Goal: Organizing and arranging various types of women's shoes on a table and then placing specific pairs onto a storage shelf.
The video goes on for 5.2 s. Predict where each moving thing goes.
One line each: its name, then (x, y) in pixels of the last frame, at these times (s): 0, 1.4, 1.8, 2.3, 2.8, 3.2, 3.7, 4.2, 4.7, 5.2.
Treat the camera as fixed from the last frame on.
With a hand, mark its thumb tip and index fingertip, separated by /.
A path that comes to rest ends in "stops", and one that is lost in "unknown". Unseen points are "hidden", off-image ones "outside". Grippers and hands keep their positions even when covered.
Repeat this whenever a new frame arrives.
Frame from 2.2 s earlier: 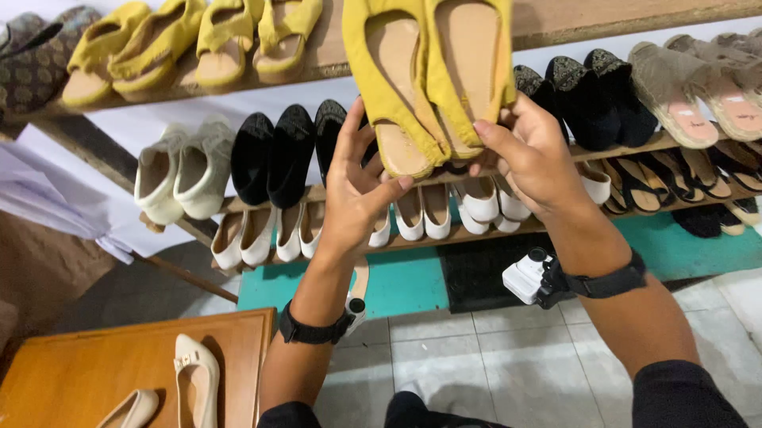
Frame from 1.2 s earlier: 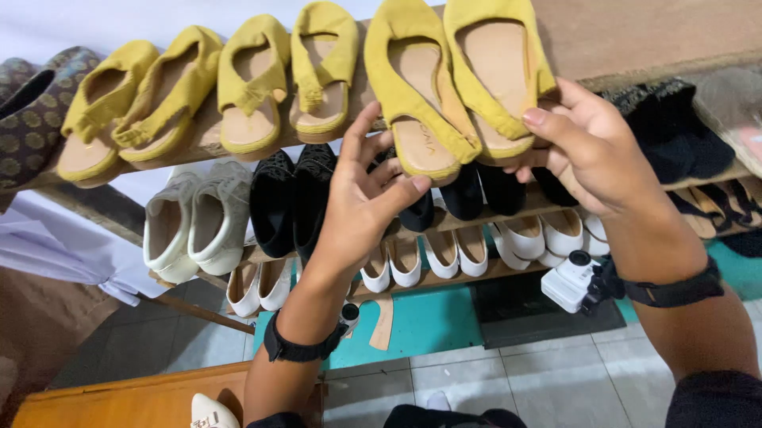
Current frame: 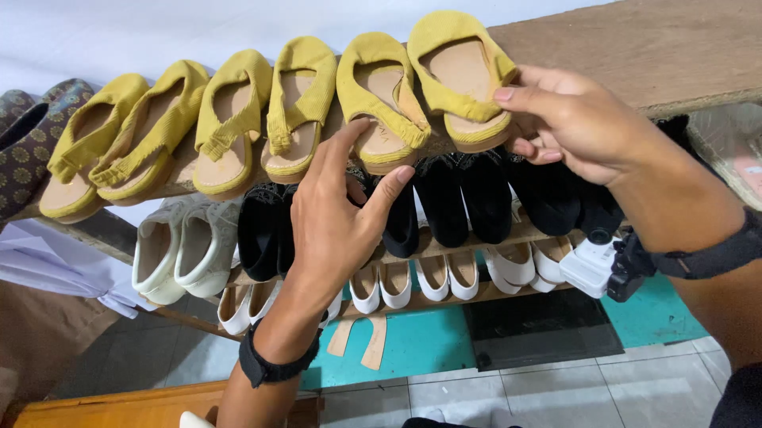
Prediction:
yellow slingback flat: (379, 102) (373, 98) (368, 98) (348, 165) hidden hidden hidden hidden hidden hidden
yellow slingback flat: (460, 78) (440, 78) (435, 80) (421, 150) hidden hidden hidden hidden hidden hidden
left hand: (410, 174)/(366, 122) (409, 172)/(360, 127) (403, 167)/(353, 124) (365, 241)/(316, 201) outside unknown
right hand: (503, 92)/(481, 97) (475, 147)/(467, 93) (473, 149)/(466, 99) (522, 201)/(521, 179) (411, 323)/(392, 307) outside outside unknown

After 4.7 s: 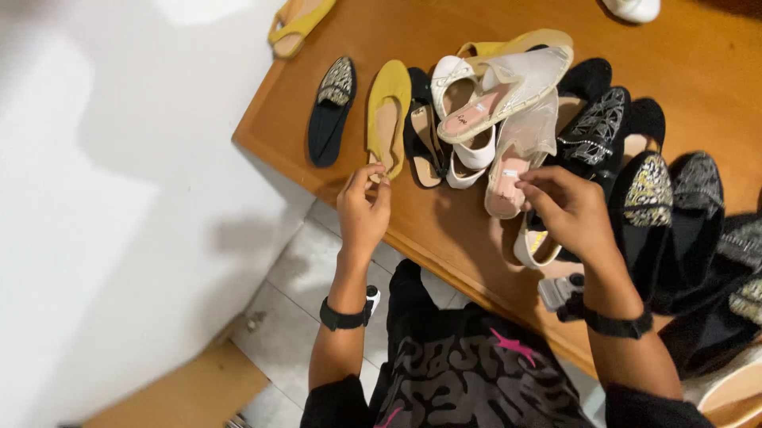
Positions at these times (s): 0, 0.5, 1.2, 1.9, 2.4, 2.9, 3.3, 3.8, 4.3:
yellow slingback flat: (387, 119) (401, 146) (393, 157) (380, 129) (378, 137) (363, 135) stops
yellow slingback flat: (300, 21) (300, 21) (300, 21) (300, 21) (300, 21) (300, 21) (295, 51) (286, 58) (286, 59)
left hand: (385, 177)/(382, 166) (371, 166)/(365, 156) (382, 178)/(365, 158) (355, 159)/(356, 139) (356, 162)/(353, 150) (303, 117)/(306, 111) (278, 95)/(276, 89) (281, 99)/(269, 78) (280, 100)/(270, 88)
right hand: (529, 187)/(525, 179) (416, 170)/(416, 159) (394, 186)/(399, 177) (390, 170)/(393, 153) (385, 180)/(392, 174) (391, 164)/(393, 149) (401, 170)/(407, 154) (385, 167)/(392, 152) (366, 162)/(372, 147)

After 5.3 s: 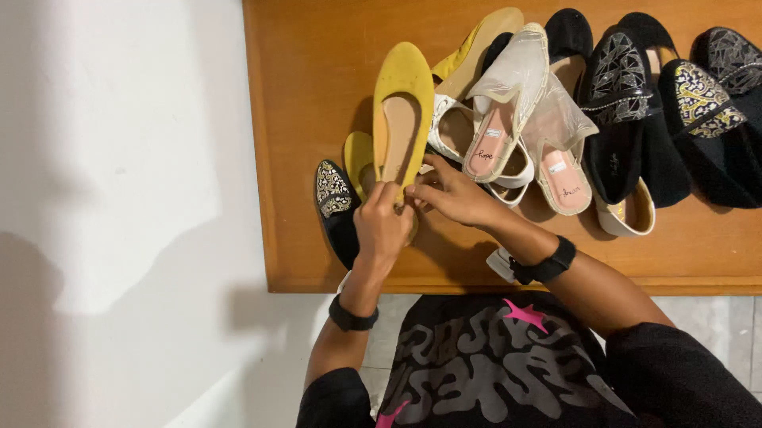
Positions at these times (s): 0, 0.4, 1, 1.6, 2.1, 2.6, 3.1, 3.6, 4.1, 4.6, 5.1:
yellow slingback flat: (401, 119) (394, 142) (390, 136) stops
beige mesh mule with pink insole: (507, 102) (507, 102) (533, 95) (519, 119) (615, 111) (603, 149) (622, 112) (583, 121) (570, 131) (584, 132) (661, 100)
beige mesh mule with pink insole: (561, 145) (561, 145) (589, 126) (596, 127) outside (737, 95) (590, 112) (557, 126) (503, 130) (476, 137) (582, 112)
left hand: (407, 196)/(398, 192) (429, 205)/(418, 188) (497, 157)/(467, 136) (490, 163)/(487, 160) (580, 174)/(558, 164) (573, 190)/(555, 177) (535, 158)/(536, 152) (532, 162)/(522, 149) (487, 166)/(479, 155) (464, 173)/(456, 159) (550, 171)/(539, 139)
right hand: (413, 187)/(413, 158) (453, 211)/(448, 195) (567, 166)/(577, 151) (560, 186)/(596, 151) (706, 162)/(738, 139) (671, 166)/(710, 135) (569, 186)/(594, 155) (587, 174)/(614, 137) (575, 155)/(602, 138) (609, 142)/(607, 141) (652, 132)/(656, 124)

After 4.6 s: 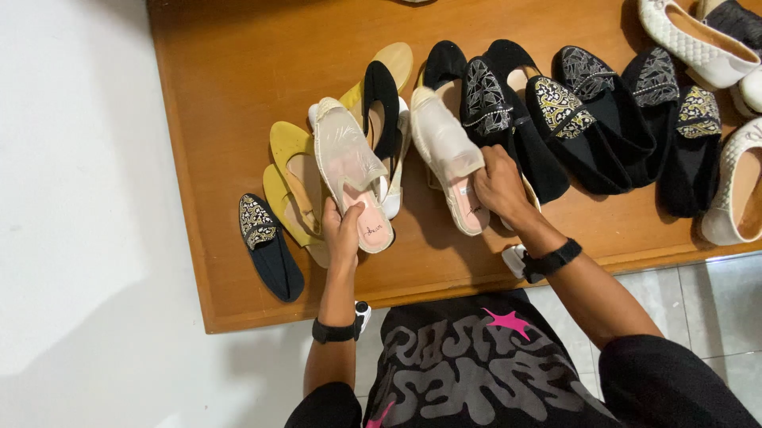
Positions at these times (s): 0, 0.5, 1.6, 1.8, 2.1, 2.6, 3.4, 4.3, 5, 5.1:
beige mesh mule with pink insole: (449, 159) (484, 133) (617, 100) (625, 104) (643, 70) stops
beige mesh mule with pink insole: (351, 175) (424, 149) (531, 122) (537, 118) (536, 115) (540, 117) (548, 120) (496, 146) (412, 142) (413, 141)
black loafer with gold embroidery: (575, 133) (575, 133) (575, 133) (575, 133) (575, 133) (575, 133) (575, 133) (551, 121) (581, 90) (588, 76)
black loafer with grey embroidery: (601, 101) (601, 101) (601, 101) (601, 101) (601, 101) (617, 89) outside (687, 18) stops
black loafer with pale gold embroidery: hidden hidden hidden hidden hidden (671, 106) (647, 7) (659, 24) stops
left hand: (360, 204)/(353, 191) (430, 195)/(420, 167) (573, 175)/(527, 136) (572, 170)/(531, 137) (569, 161)/(529, 139) (573, 161)/(539, 138) (579, 163)/(549, 139) (512, 178)/(491, 161) (424, 167)/(413, 157) (423, 168)/(412, 157)
right hand: (481, 164)/(480, 162) (504, 155)/(507, 147) (597, 156)/(604, 128) (597, 161)/(610, 127) (631, 152)/(636, 126) (642, 175)/(636, 169) (643, 71)/(649, 57) (567, 188)/(578, 130) (609, 127)/(625, 117) (568, 144)/(587, 112)

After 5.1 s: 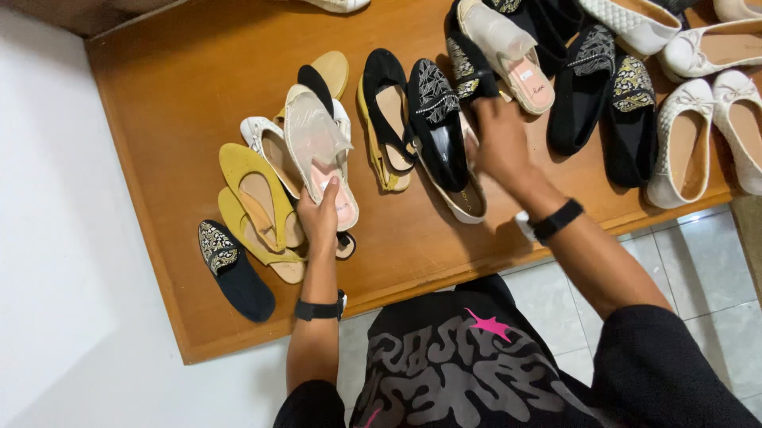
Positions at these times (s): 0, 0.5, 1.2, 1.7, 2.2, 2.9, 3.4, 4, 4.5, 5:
beige mesh mule with pink insole: (506, 53) (506, 53) (506, 53) (506, 53) (522, 34) (505, 40) (499, 68) (509, 144) (706, 250) outside
beige mesh mule with pink insole: (320, 156) (321, 157) (333, 153) (347, 157) (349, 146) (380, 135) (401, 132) (443, 151) (631, 212) outside
black loafer with gold embroidery: (472, 71) (484, 89) (484, 89) (484, 89) (484, 89) (484, 89) (484, 89) (484, 89) (484, 89) hidden
black loafer with silver geometric pattern: (437, 122) (439, 114) (441, 119) (405, 97) (406, 72) (406, 72) (406, 72) (406, 72) (406, 72) hidden
white ballet flat with bow: (462, 196) (450, 171) (457, 165) (457, 165) (457, 165) (457, 165) (457, 165) (457, 165) (457, 165) hidden
left hand: (333, 181)/(324, 171) (334, 182)/(320, 169) (344, 183)/(333, 170) (357, 182)/(345, 167) (365, 169)/(353, 156) (398, 161)/(380, 149) (410, 165)/(403, 153) (475, 209)/(454, 176) (613, 280)/(617, 235) outside
right hand: (468, 137)/(478, 105) (457, 180)/(464, 139) (466, 176)/(475, 174) (436, 158)/(442, 151) (531, 100)/(533, 85) (506, 101)/(538, 62) (499, 139)/(517, 105) (491, 213)/(507, 180) (626, 298)/(646, 264) outside

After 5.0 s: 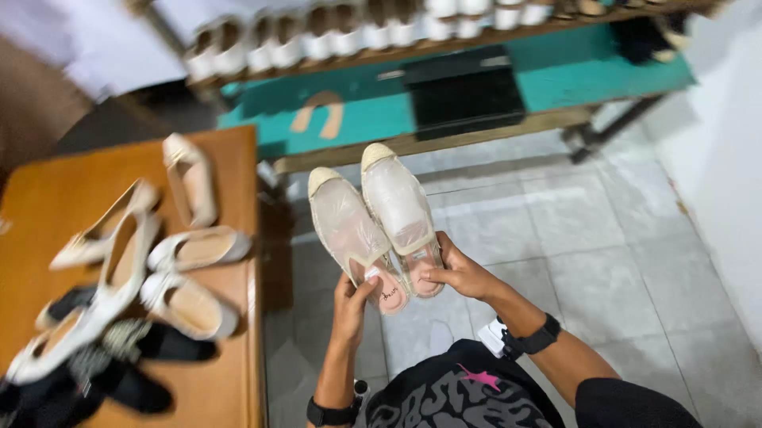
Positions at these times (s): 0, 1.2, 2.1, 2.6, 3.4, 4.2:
beige mesh mule with pink insole: (401, 216) outside outside outside outside outside
beige mesh mule with pink insole: (355, 238) (572, 1) outside outside outside outside
left hand: (372, 280)/(367, 259) (575, 33)/(577, 29) outside outside outside outside
right hand: (423, 272)/(422, 238) (622, 45)/(629, 21) outside outside outside outside

